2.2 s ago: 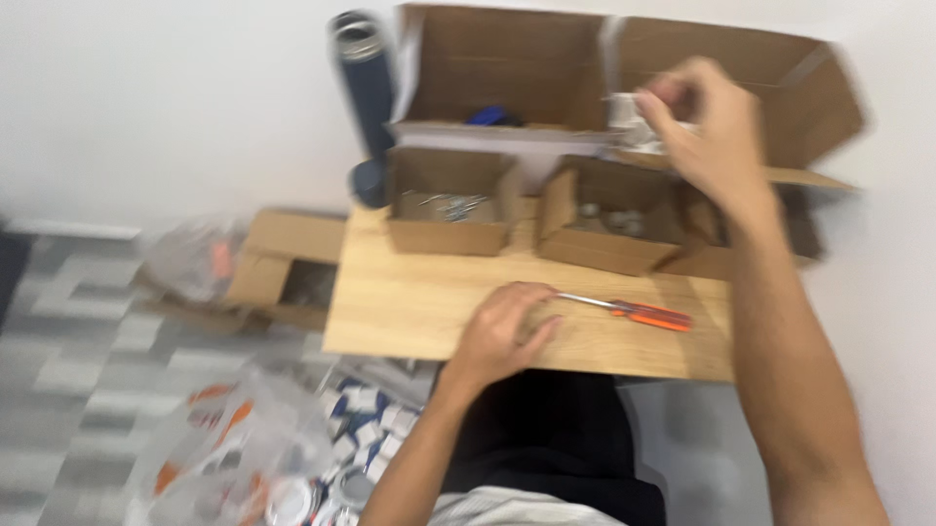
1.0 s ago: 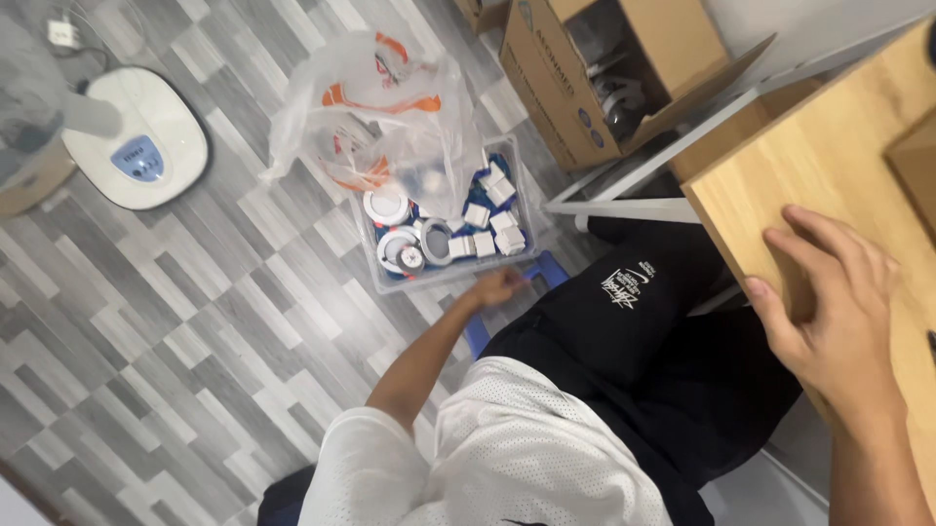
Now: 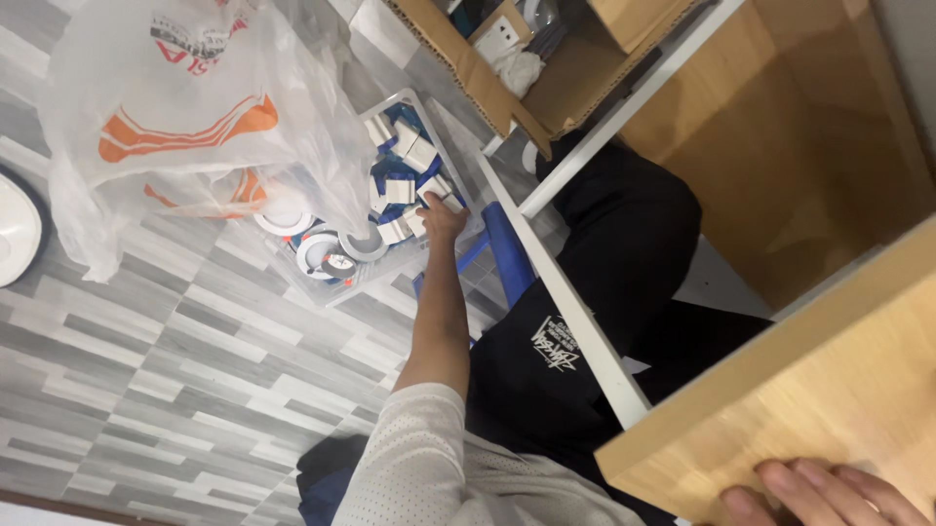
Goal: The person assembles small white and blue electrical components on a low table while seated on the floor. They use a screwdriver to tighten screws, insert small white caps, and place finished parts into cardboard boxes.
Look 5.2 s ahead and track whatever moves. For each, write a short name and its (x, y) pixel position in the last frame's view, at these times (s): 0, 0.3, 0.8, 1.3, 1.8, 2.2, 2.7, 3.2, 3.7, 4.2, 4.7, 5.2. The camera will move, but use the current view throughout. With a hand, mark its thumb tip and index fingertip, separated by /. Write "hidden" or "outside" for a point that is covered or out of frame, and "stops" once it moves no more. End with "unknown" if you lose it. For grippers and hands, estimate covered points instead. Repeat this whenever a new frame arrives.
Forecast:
white and blue electrical socket: (437, 194) (453, 218) (704, 273) (698, 304) (679, 310) (638, 285) (612, 274) (609, 274) (616, 273) (623, 279) (634, 283) (648, 293)
small white threaded cap: hidden hidden hidden (579, 243) (589, 253) (597, 261) (608, 271) (603, 274) (606, 270) (603, 272) (603, 273) (637, 254)
left hand: (468, 206)/(438, 199) (470, 223)/(436, 213) (485, 232)/(438, 202) (605, 287)/(580, 228) (619, 306)/(600, 251) stops

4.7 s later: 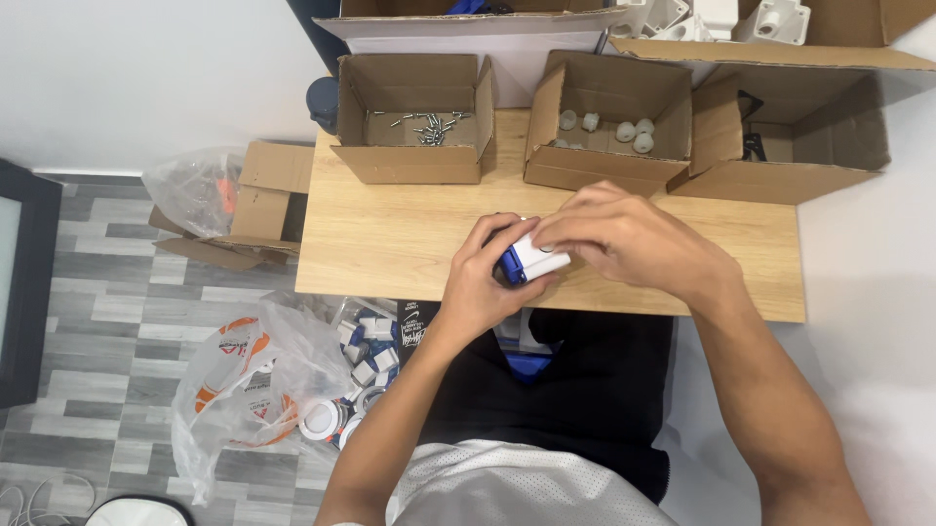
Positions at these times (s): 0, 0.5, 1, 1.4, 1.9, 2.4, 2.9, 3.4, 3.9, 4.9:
white and blue electrical socket: (534, 259) (533, 257) (531, 260) (530, 260) (531, 258) (533, 256) (537, 248) (536, 249) (512, 244) (506, 248)
orange-handled screwdriver: (658, 262) (658, 262) (658, 262) (658, 262) (658, 262) (658, 262) (658, 262) (658, 262) (624, 221) (652, 290)
small white threaded cap: (546, 244) (573, 223) (598, 207) (638, 194) (640, 155) (638, 126) (614, 123) (575, 149) hidden hidden
left hand: (552, 277)/(537, 220) (551, 280)/(537, 221) (549, 286)/(534, 224) (549, 288)/(533, 226) (550, 285)/(535, 224) (550, 277)/(535, 222) (560, 270)/(541, 217) (520, 284)/(560, 249) (536, 285)/(534, 226) (534, 275)/(507, 226)
right hand: (560, 252)/(538, 250) (571, 241)/(561, 220) (586, 227)/(598, 227) (604, 203)/(624, 195) (611, 163)/(642, 153) (631, 129)/(641, 120) (613, 116)/(612, 108) (664, 210)/(672, 196) (646, 262)/(653, 240) (706, 321)/(716, 307)

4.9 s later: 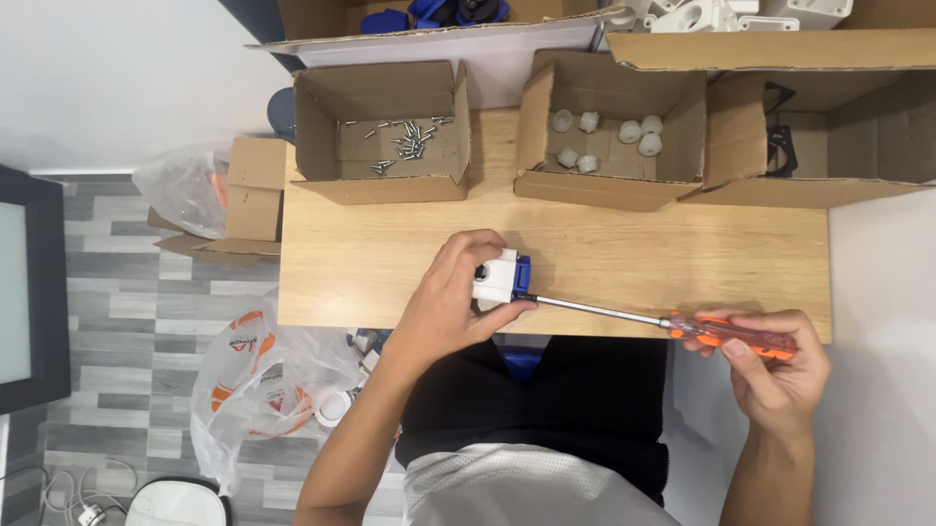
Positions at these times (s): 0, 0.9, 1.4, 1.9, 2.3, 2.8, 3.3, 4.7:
right hand: (729, 342)/(740, 328) (729, 325)/(718, 325) (719, 334)/(718, 315) (702, 340)/(711, 307) (710, 330)/(716, 308) (711, 346)/(710, 296) (715, 329)/(729, 312) (719, 327)/(715, 312)

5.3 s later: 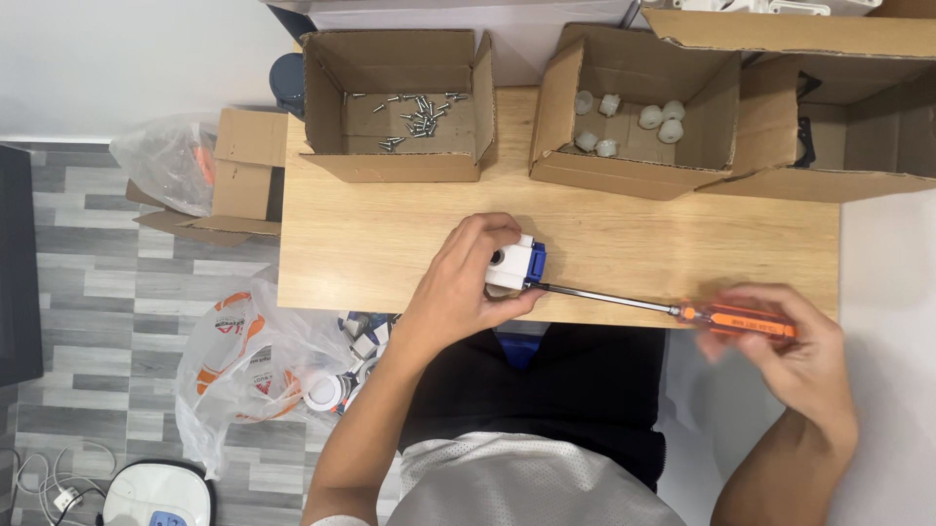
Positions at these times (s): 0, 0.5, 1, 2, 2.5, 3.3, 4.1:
orange-handled screwdriver: (673, 310) (674, 309) (675, 313) (691, 311) (700, 281) (704, 267) (704, 275)
small metal screw: hidden hidden (531, 287) (541, 270) (555, 260) hidden hidden
left hand: (543, 290)/(517, 240) (540, 290)/(516, 240) (540, 291)/(516, 241) (545, 305)/(522, 243) (529, 253)/(544, 252) (423, 118)/(441, 108) (536, 266)/(537, 241)
right hand: (735, 336)/(729, 300) (728, 341)/(746, 340) (735, 339)/(732, 317) (743, 350)/(763, 339) (756, 319)/(784, 303) (775, 282)/(779, 257) (787, 287)/(787, 272)

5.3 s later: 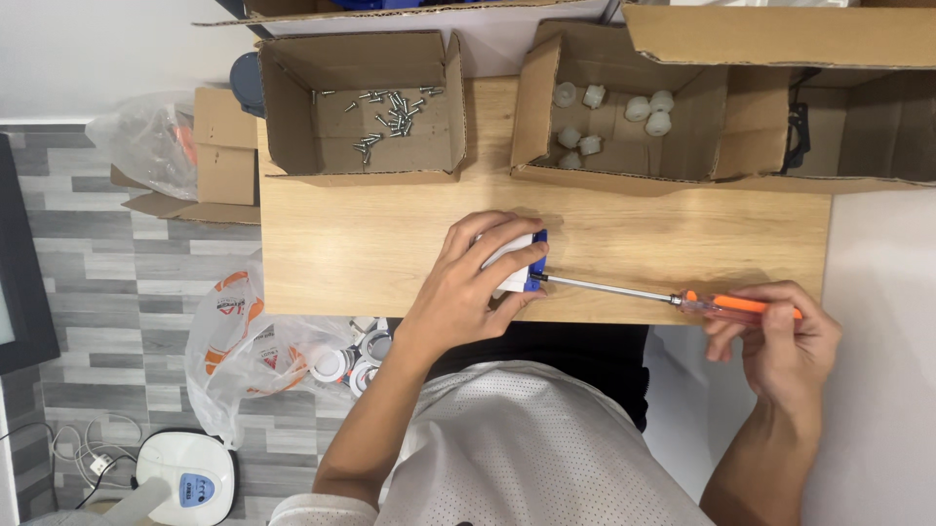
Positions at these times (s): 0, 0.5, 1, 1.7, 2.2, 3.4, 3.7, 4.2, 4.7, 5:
right hand: (766, 304)/(739, 301) (736, 326)/(742, 314) (736, 299)/(726, 293) (742, 292)/(721, 285) (725, 327)/(752, 284) (732, 325)/(759, 308) (746, 315)/(726, 287) (727, 330)/(757, 305) (727, 327)/(753, 306) (743, 301)/(725, 287)

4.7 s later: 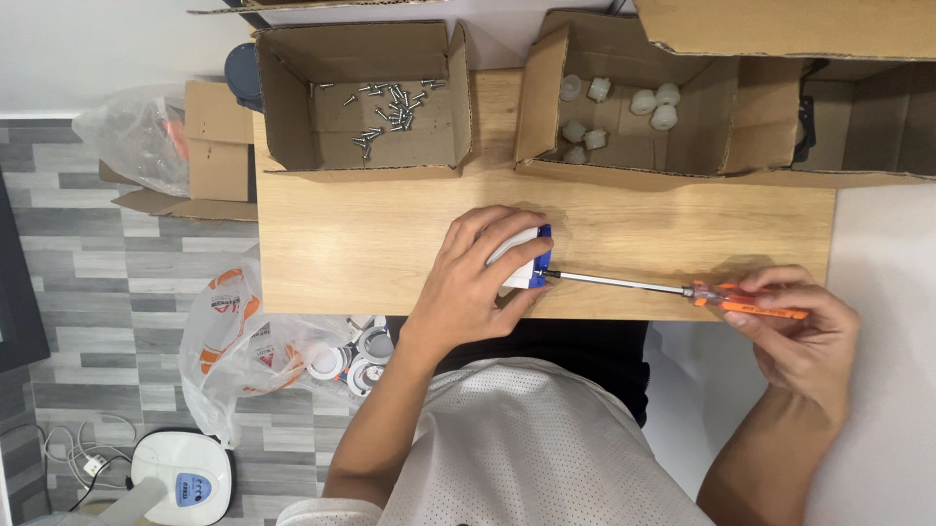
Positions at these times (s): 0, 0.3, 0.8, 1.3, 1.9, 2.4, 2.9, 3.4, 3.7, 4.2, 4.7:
orange-handled screwdriver: (683, 291) (678, 292) (683, 289) (686, 292) (683, 287) (719, 281) (724, 257) (702, 276) (693, 280) (686, 279) (685, 282)
small metal screw: (538, 272) (538, 272) (538, 272) (539, 272) (535, 292) hidden hidden hidden hidden hidden hidden
left hand: (550, 279)/(547, 246) (549, 278)/(546, 245) (550, 280)/(547, 245) (548, 281)/(546, 245) (533, 290)/(536, 283) (401, 173)/(382, 196) (552, 307)/(538, 216) (547, 276)/(537, 248) (553, 282)/(546, 248) stops
right hand: (731, 321)/(757, 300) (748, 295)/(729, 281) (728, 318)/(755, 272) (743, 322)/(765, 317) (738, 314)/(772, 312) (770, 314)/(806, 311) (806, 283)/(809, 268) (794, 292)/(794, 283) (779, 290)/(782, 281) (772, 287)/(772, 280) (770, 288)/(763, 287)

